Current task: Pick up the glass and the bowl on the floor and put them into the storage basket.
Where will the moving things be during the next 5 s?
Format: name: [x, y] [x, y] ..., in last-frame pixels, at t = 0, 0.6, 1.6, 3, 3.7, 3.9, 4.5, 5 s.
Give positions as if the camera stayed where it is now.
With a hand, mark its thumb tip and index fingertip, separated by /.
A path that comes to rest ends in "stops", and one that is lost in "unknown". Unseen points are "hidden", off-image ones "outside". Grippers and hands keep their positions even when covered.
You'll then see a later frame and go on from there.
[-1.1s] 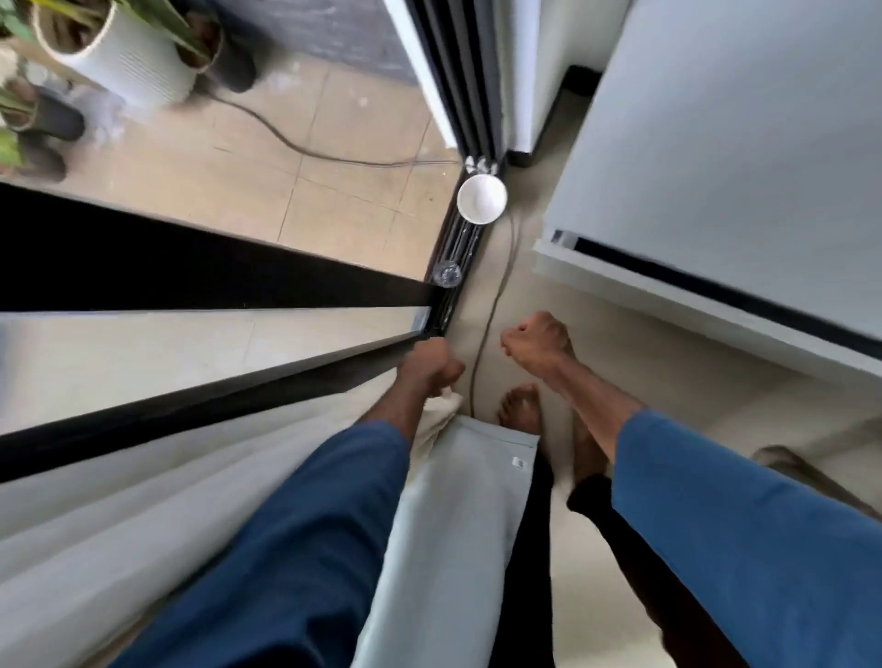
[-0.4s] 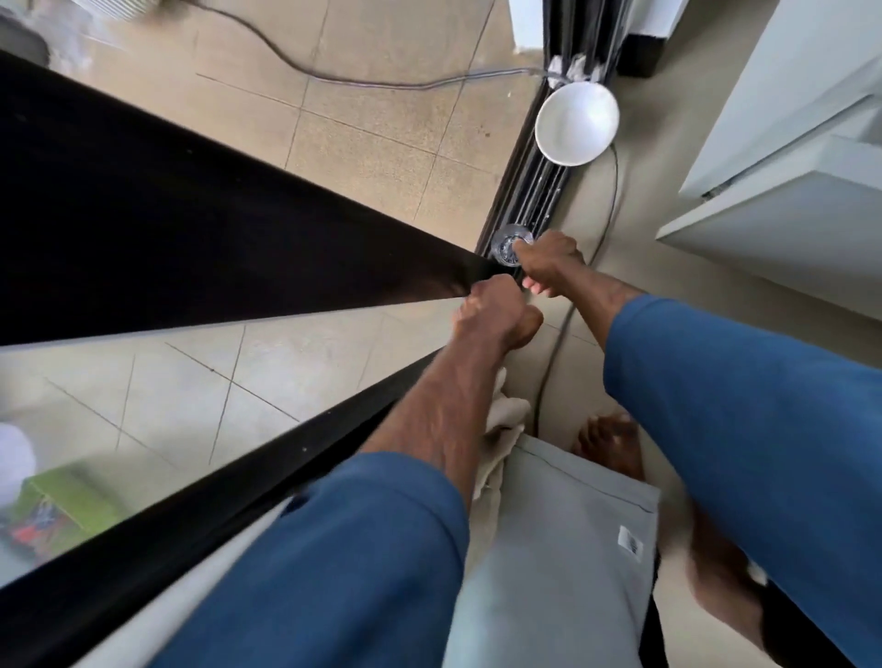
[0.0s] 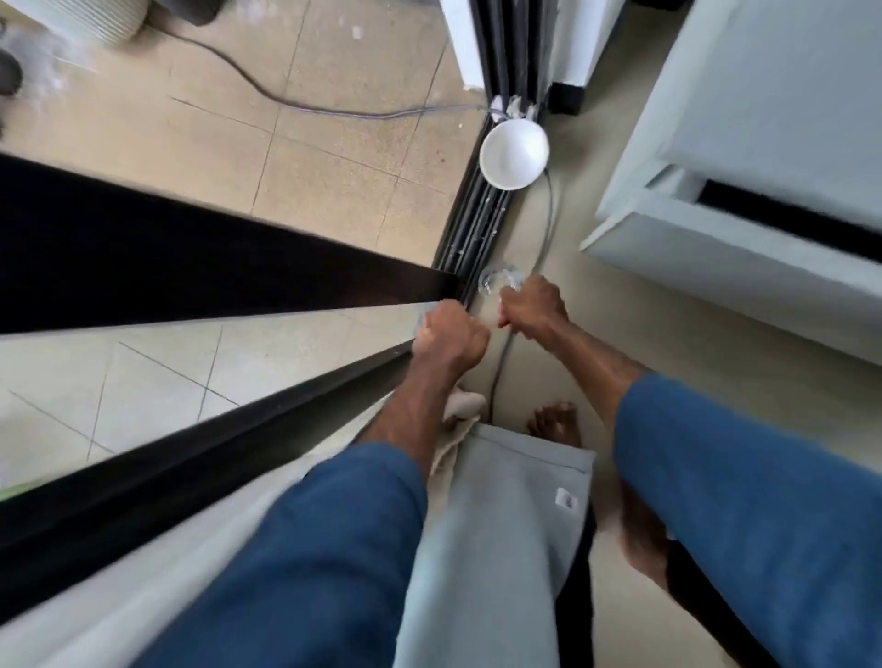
small clear glass: [499, 281] hidden hidden outside stops
left hand: [471, 324]/[459, 331] outside unknown

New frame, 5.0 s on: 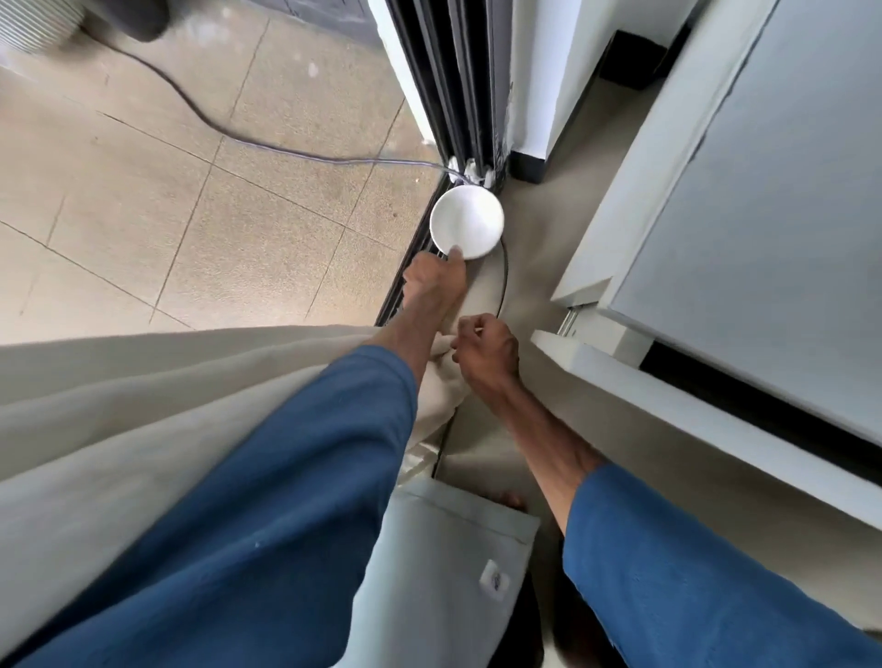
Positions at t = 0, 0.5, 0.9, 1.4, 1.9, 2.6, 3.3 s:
white bowl: [466, 222] [454, 236] [450, 334] hidden hidden hidden hidden
left hand: [460, 244]/[439, 272] [440, 270]/[431, 274] [438, 386]/[412, 381] unknown
right hand: [468, 322]/[458, 336] [473, 338]/[464, 354] [483, 422]/[467, 438] unknown

